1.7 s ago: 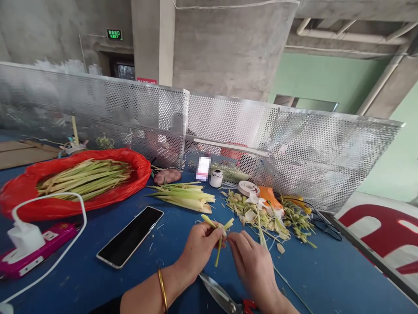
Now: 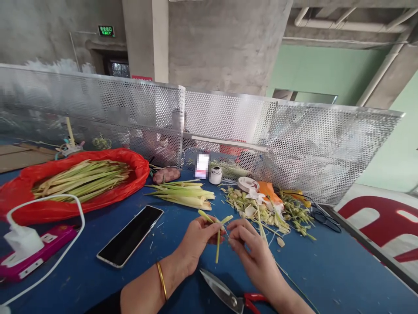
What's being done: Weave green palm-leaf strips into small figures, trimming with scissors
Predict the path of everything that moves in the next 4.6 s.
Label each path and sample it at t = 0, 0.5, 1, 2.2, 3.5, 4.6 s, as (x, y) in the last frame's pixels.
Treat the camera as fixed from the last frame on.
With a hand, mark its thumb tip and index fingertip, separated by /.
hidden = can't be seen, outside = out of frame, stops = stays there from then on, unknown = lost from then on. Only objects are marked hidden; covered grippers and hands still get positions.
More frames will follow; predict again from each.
small woven palm-leaf figure: (219, 227) (219, 229) (234, 257) (233, 257) (221, 234) (223, 236)
left hand: (226, 224)/(220, 226) (223, 228)/(220, 230) (233, 263)/(234, 261) (237, 267)/(235, 264) (229, 233)/(228, 239) (222, 229)/(227, 230)
right hand: (232, 238)/(234, 250) (227, 251)/(222, 264) (240, 228)/(244, 242) (232, 232)/(237, 243) (233, 234)/(232, 249) (231, 245)/(231, 252)

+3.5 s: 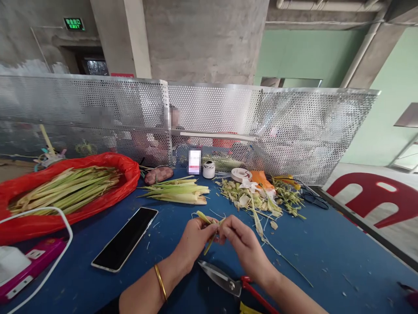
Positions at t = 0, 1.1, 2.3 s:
small woven palm-leaf figure: (214, 227) (217, 228) (225, 237)
left hand: (223, 224)/(222, 231) (216, 222)/(221, 222) (230, 235)/(227, 232)
right hand: (225, 225)/(226, 239) (225, 235)/(225, 242) (225, 224)/(228, 233)

